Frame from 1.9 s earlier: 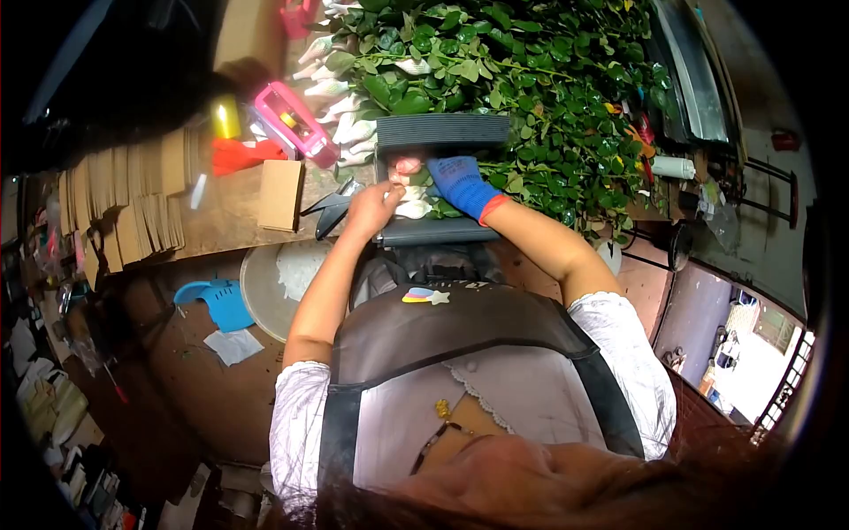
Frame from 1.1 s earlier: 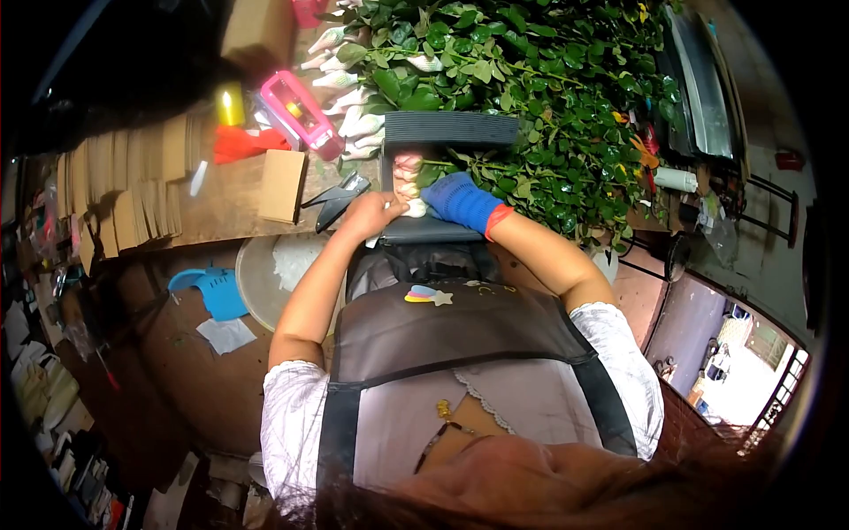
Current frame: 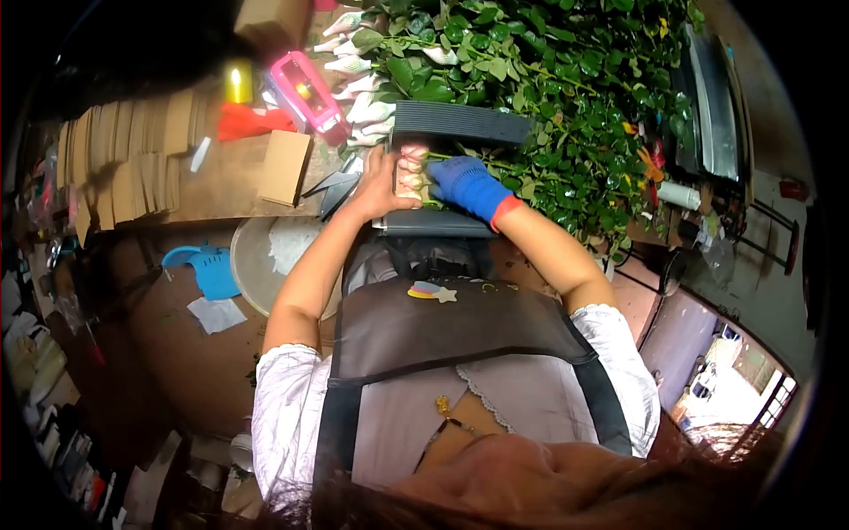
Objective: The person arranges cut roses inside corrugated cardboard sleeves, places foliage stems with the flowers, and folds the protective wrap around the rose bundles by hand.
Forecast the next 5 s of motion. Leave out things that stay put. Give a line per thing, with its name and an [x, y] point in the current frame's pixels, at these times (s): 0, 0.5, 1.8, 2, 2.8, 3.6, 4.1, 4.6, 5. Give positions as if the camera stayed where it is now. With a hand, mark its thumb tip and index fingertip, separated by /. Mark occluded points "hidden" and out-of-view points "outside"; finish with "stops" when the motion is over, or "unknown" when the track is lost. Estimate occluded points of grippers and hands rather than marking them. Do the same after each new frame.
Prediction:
left hand: [417, 205]/[396, 151] [417, 186]/[402, 154] [419, 176]/[406, 160] [419, 177]/[403, 160] [419, 165]/[402, 151] [415, 167]/[403, 151] [415, 167]/[400, 155] [337, 159]/[328, 152] [409, 160]/[388, 153]
right hand: [431, 186]/[434, 178] [432, 176]/[436, 170] [428, 163]/[442, 155] [428, 161]/[441, 154] [430, 165]/[441, 153] [412, 139]/[413, 130] [426, 163]/[426, 151] [441, 242]/[434, 213] [435, 197]/[432, 174]

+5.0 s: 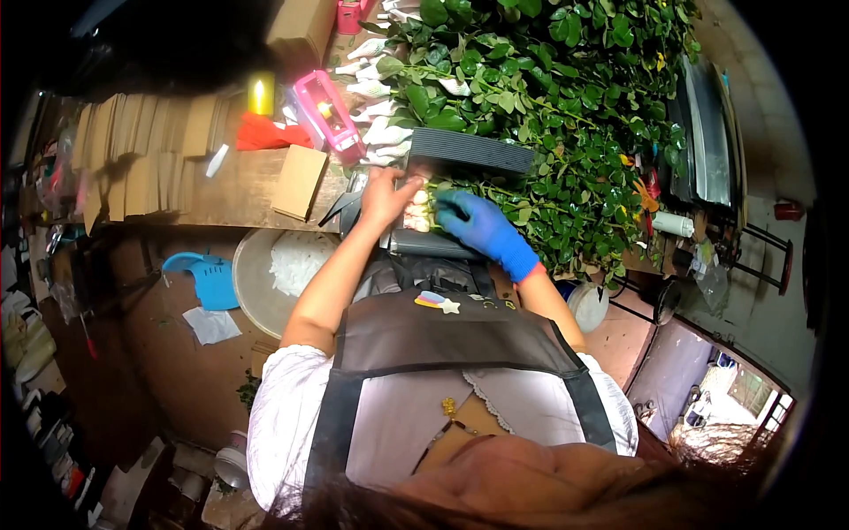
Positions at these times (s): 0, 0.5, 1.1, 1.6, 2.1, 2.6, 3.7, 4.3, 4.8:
black corrugated cardboard sheet: hidden hidden [125, 11] [192, 13] [510, 97] [469, 130] [473, 116] [473, 116] [466, 114]
small brown cardboard piece: [300, 182] [300, 182] [300, 182] [300, 182] [300, 182] [300, 182] [293, 182] [324, 182] [426, 200]
left hand: [419, 184]/[399, 176] [419, 183]/[405, 180] [274, 38]/[265, 34] unknown
right hand: [443, 219]/[441, 198] [430, 194]/[427, 175] [428, 226]/[426, 205] [430, 222]/[430, 201] [496, 184]/[509, 198] [457, 231]/[452, 218] [315, 193]/[297, 174] [364, 188]/[359, 175] [448, 198]/[457, 207]

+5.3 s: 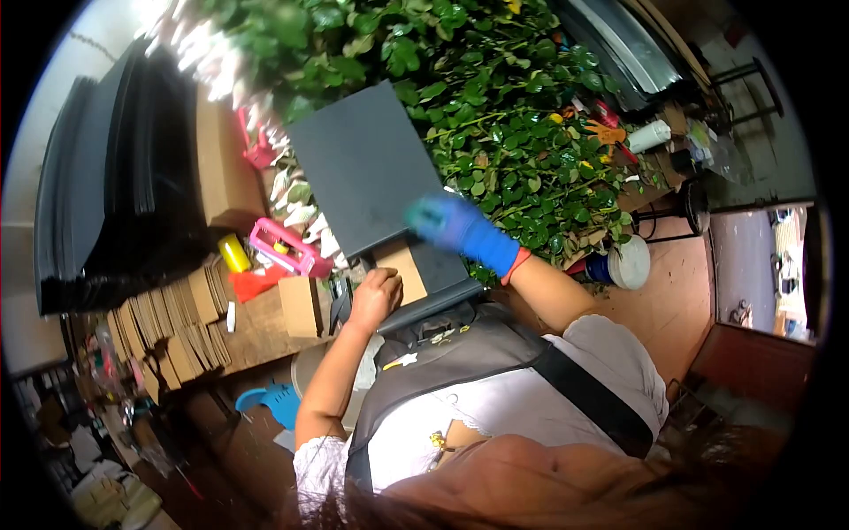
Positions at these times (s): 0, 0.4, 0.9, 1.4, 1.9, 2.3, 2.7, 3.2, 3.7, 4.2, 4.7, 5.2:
leafy rose stem: hidden hidden [483, 198] [472, 264] [475, 260] hidden hidden hidden hidden hidden hidden hidden
leafy rose stem: hidden hidden hidden hidden [604, 90] [452, 281] [463, 269] [474, 265] [470, 263] hidden hidden hidden
leafy rose stem: hidden hidden hidden hidden hidden hidden hidden hidden [540, 91] [475, 245] [473, 250] [475, 241]
left hand: [399, 286]/[398, 280] [400, 286]/[400, 279] [408, 296]/[398, 269] [406, 294]/[402, 276] [402, 290]/[396, 279] [395, 284]/[392, 276] [408, 296]/[401, 277] [411, 297]/[403, 278] [406, 292]/[402, 278] [400, 285]/[387, 259] [403, 284]/[395, 257] [402, 284]/[393, 258]
right hand: [414, 223]/[413, 214] [461, 148]/[457, 141] [571, 215]/[564, 201] [473, 177]/[469, 154] [610, 126]/[612, 114] [497, 269]/[482, 259] [505, 270]/[494, 264] [475, 180]/[473, 171] [593, 133]/[593, 116] [524, 238]/[514, 229] [477, 178]/[467, 169] [579, 124]/[572, 104]

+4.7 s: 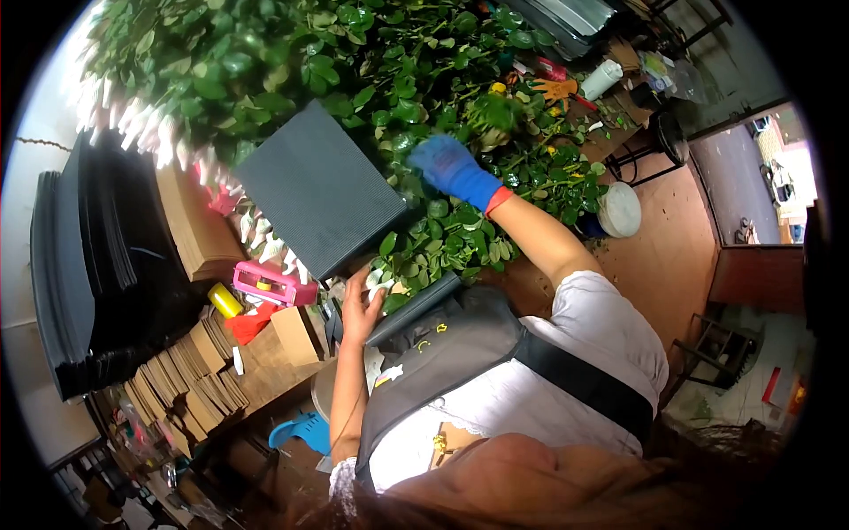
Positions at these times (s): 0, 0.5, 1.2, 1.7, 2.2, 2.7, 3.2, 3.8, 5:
leafy rose stem: hidden [449, 80] [438, 93] [438, 112] [437, 51] [382, 168] [420, 241] [434, 239] hidden
leafy rose stem: hidden hidden hidden hidden [435, 107] [435, 107] [435, 107] [451, 111] [404, 243]
left hand: [383, 291]/[368, 268] [382, 292]/[367, 269] [382, 291]/[366, 270] [383, 291]/[367, 268] [383, 289]/[367, 267] [373, 282]/[367, 270] [375, 280]/[350, 263] [377, 280]/[363, 265] [372, 278]/[354, 268]
right hand: [428, 169]/[415, 163] [515, 86]/[503, 68] [495, 98]/[486, 86] [447, 131]/[446, 110] [466, 45]/[464, 35] [431, 150]/[405, 140] [444, 222]/[440, 216] [470, 113]/[467, 95] [442, 216]/[424, 200]

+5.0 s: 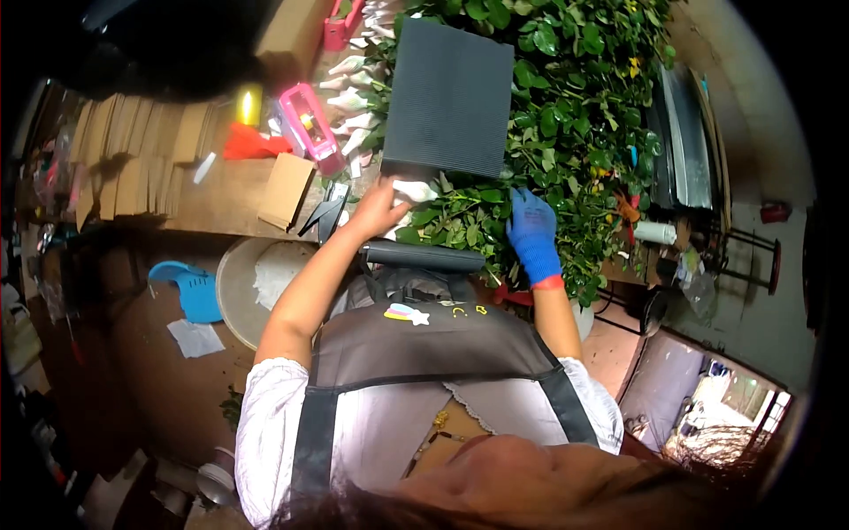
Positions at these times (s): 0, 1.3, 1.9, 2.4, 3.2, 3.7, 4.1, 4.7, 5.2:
leafy rose stem: [484, 201] [473, 197] [469, 203] [469, 204] [463, 196] stops
handful of white mesh bud sleeves: [411, 191] [387, 195] [377, 197] [381, 213] [373, 226] [262, 289] hidden hidden hidden
left hand: [411, 202]/[405, 181] [388, 177]/[386, 182] [393, 192]/[386, 204] [398, 218]/[384, 219] [390, 227]/[378, 234] [298, 269]/[290, 267] [399, 241]/[386, 189] [402, 225]/[391, 192] [403, 212]/[397, 198]
right hand: [507, 210]/[508, 187] [428, 197]/[440, 194] [421, 206]/[437, 198] [426, 216]/[435, 198] [420, 238]/[424, 231] [419, 234]/[423, 234] [416, 228]/[422, 223] [420, 209]/[422, 205] [418, 207]/[428, 191]

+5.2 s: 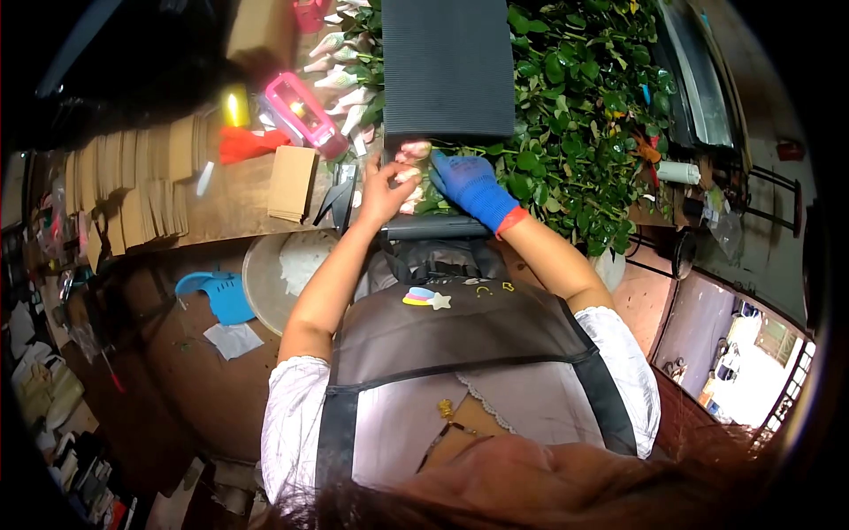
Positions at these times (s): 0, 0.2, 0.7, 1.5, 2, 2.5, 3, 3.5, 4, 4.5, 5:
black corrugated cardboard sheet: [448, 82] [448, 82] [448, 82] [448, 82] [448, 82] [444, 77] [448, 206] [441, 208] [451, 174] [464, 173] [457, 176]
left hand: [417, 183]/[408, 170] [417, 182]/[401, 163] [416, 167]/[403, 153] [415, 174]/[403, 159] [413, 173]/[402, 156] [414, 171]/[400, 157] [378, 172]/[362, 178] [434, 203]/[452, 162] [437, 190]/[451, 160] [440, 192]/[453, 162] [434, 188]/[450, 160]
right hand: [431, 175]/[439, 157] [426, 167]/[433, 162] [429, 171]/[439, 161] [414, 166]/[421, 164] [417, 167]/[416, 159] [518, 110]/[509, 94] [462, 208]/[452, 161] [450, 247]/[435, 219] [293, 186]/[276, 178] [347, 177]/[336, 165] [302, 181]/[294, 177]

